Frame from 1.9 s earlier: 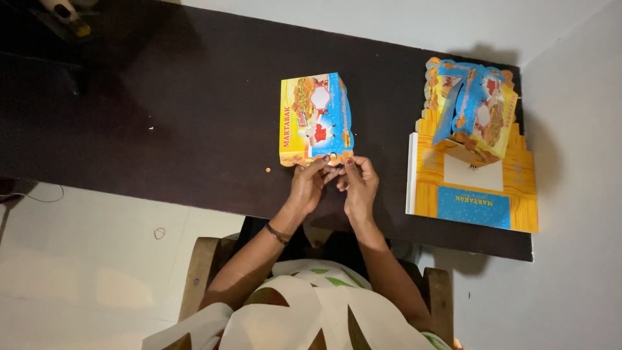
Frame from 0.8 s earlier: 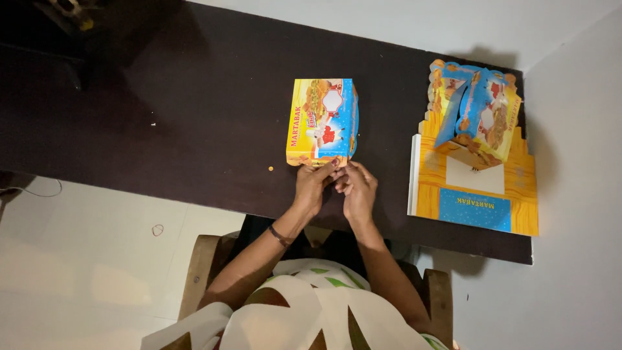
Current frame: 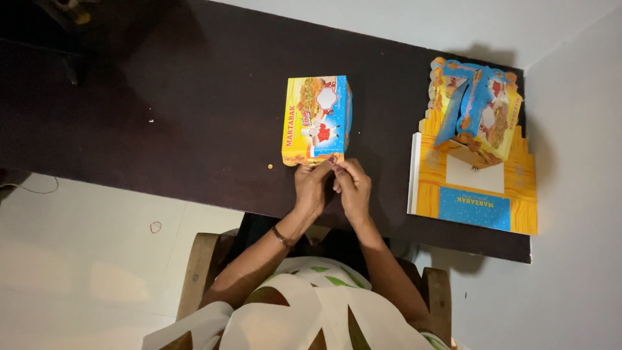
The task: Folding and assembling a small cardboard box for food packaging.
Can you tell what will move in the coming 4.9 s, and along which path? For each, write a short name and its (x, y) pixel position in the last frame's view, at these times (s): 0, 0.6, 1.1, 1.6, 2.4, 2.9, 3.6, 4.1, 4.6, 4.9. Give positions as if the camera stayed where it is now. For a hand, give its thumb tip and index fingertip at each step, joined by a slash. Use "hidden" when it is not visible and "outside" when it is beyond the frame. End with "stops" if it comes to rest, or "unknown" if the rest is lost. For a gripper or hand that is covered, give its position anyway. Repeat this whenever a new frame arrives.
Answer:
left hand: (337, 155)/(333, 154) (332, 156)/(326, 156) (319, 153)/(314, 165) (316, 149)/(314, 160) (317, 153)/(318, 158) (328, 159)/(327, 159) (339, 162)/(338, 160) (337, 158)/(334, 166) (332, 158)/(328, 162) (325, 158)/(323, 162)
right hand: (338, 168)/(332, 166) (340, 170)/(330, 157) (334, 167)/(326, 161) (344, 164)/(351, 154) (345, 160)/(346, 163) (341, 160)/(343, 163) (339, 161)/(343, 165) (339, 160)/(342, 162) (337, 161)/(337, 162) (332, 163)/(333, 165)

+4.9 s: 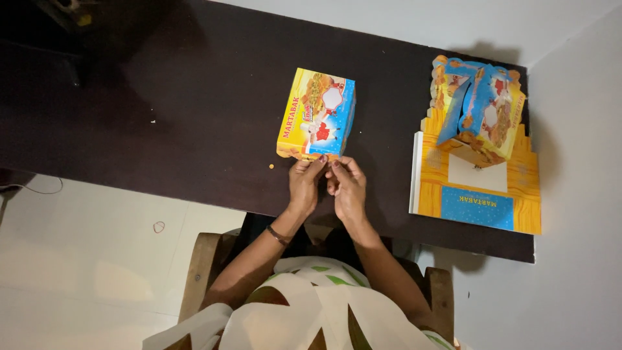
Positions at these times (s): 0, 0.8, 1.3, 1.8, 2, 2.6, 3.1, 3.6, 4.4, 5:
yellow and blue martabak box: (317, 114) (309, 109) (305, 101) (315, 104) (318, 100) (326, 94) (325, 93) (322, 104) stops
left hand: (326, 156)/(324, 160) (310, 147)/(309, 146) (299, 141)/(294, 137) (280, 123)/(273, 115) (279, 118)/(278, 111) (297, 113)/(285, 100) (299, 111)/(287, 96) (293, 113)/(283, 99) (295, 119)/(285, 104) (291, 122)/(282, 105)
right hand: (333, 162)/(334, 163) (349, 126)/(357, 108) (335, 93)/(344, 70) (346, 112)/(353, 93) (344, 118)/(351, 98) (347, 117)/(358, 95) (341, 133)/(376, 97) (344, 138)/(358, 109) (358, 134)/(363, 109) (341, 144)/(357, 116)

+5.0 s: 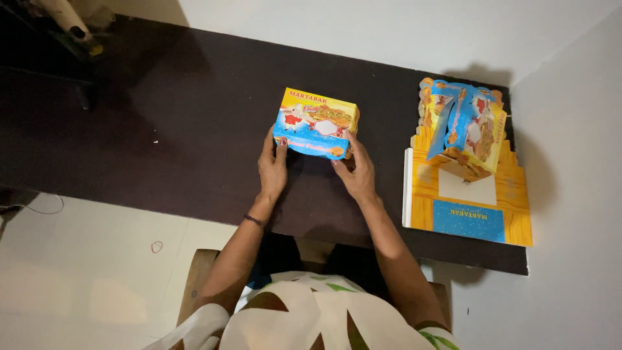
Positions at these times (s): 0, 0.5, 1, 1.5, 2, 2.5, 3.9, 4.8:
left hand: (285, 139)/(277, 123) (283, 143)/(274, 117) (283, 142)/(282, 122) (278, 146)/(278, 120) (313, 142)/(313, 118) (317, 146)/(318, 126) (300, 140)/(309, 123) (281, 133)/(280, 118)
right hand: (334, 160)/(348, 133) (335, 156)/(343, 134) (335, 162)/(347, 131) (356, 164)/(377, 129) (362, 154)/(366, 138) (354, 152)/(359, 138) (359, 155)/(363, 136) (346, 157)/(353, 136)

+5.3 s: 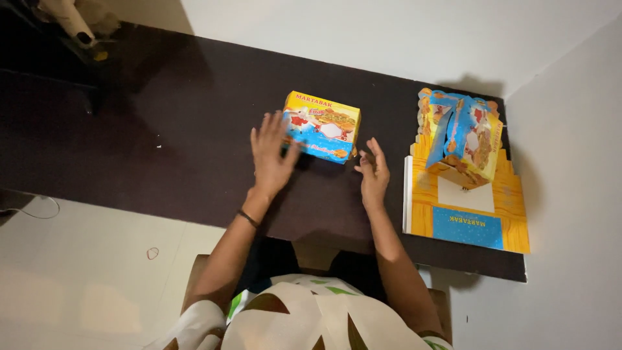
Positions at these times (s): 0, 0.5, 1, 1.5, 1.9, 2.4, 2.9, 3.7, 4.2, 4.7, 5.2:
yellow and blue martabak box: (321, 126) (312, 121) (252, 86) (238, 79) (246, 87) (250, 89) (256, 92) (258, 101) stops
left hand: (297, 142)/(290, 118) (318, 146)/(328, 134) (247, 108)/(261, 96) (239, 98)/(249, 88) (262, 99)/(267, 93) (273, 98)/(270, 91) (224, 107)/(224, 108) (269, 132)/(261, 136) (273, 135)/(265, 134) stops
right hand: (363, 160)/(374, 140) (363, 161)/(371, 142) (362, 162)/(369, 145) (360, 164)/(367, 148) (357, 163)/(361, 147) (359, 162)/(361, 149) (358, 165)/(359, 151) (281, 134)/(289, 121) (286, 137)/(291, 125) (290, 137)/(293, 125) (293, 137)/(295, 123)

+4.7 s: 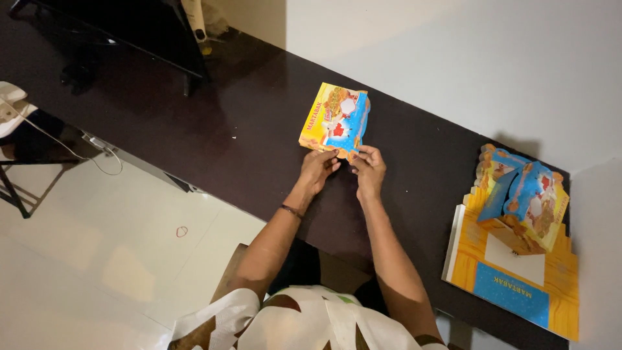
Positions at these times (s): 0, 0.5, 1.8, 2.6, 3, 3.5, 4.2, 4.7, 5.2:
right hand: (354, 158)/(360, 148) (357, 159)/(363, 147) (351, 159)/(357, 156) (344, 157)/(354, 149) (344, 157)/(351, 152) (348, 157)/(353, 154) (344, 156)/(350, 153) (348, 156)/(353, 153) (348, 159)/(348, 155)

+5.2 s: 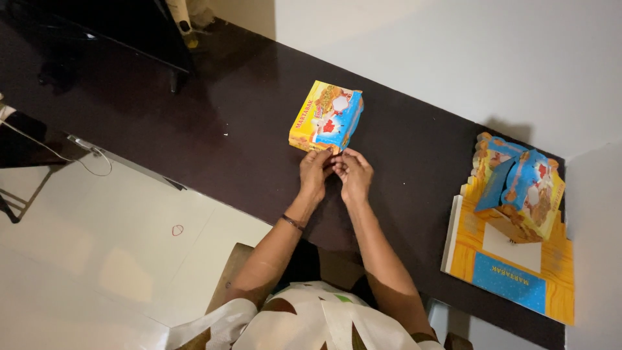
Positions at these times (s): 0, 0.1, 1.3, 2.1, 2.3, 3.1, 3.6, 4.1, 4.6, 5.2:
yellow and blue martabak box: (327, 117) (326, 116) (329, 118) (329, 117) (329, 117) (331, 117) (334, 118) (331, 117) (330, 143) (330, 163)
left hand: (333, 149)/(329, 154) (330, 149)/(326, 154) (331, 149)/(325, 157) (328, 150)/(325, 154) (327, 148)/(324, 153) (326, 149)/(324, 150) (323, 148)/(320, 147) (316, 136)/(305, 137) (299, 134)/(300, 141) (283, 135)/(286, 125)
right hand: (343, 155)/(343, 150) (340, 154)/(340, 150) (339, 156)/(338, 155) (334, 154)/(334, 153) (333, 154)/(333, 153) (332, 152)/(331, 151) (331, 151)/(329, 151) (336, 145)/(342, 130) (317, 125)/(312, 121) (301, 126)/(299, 123)

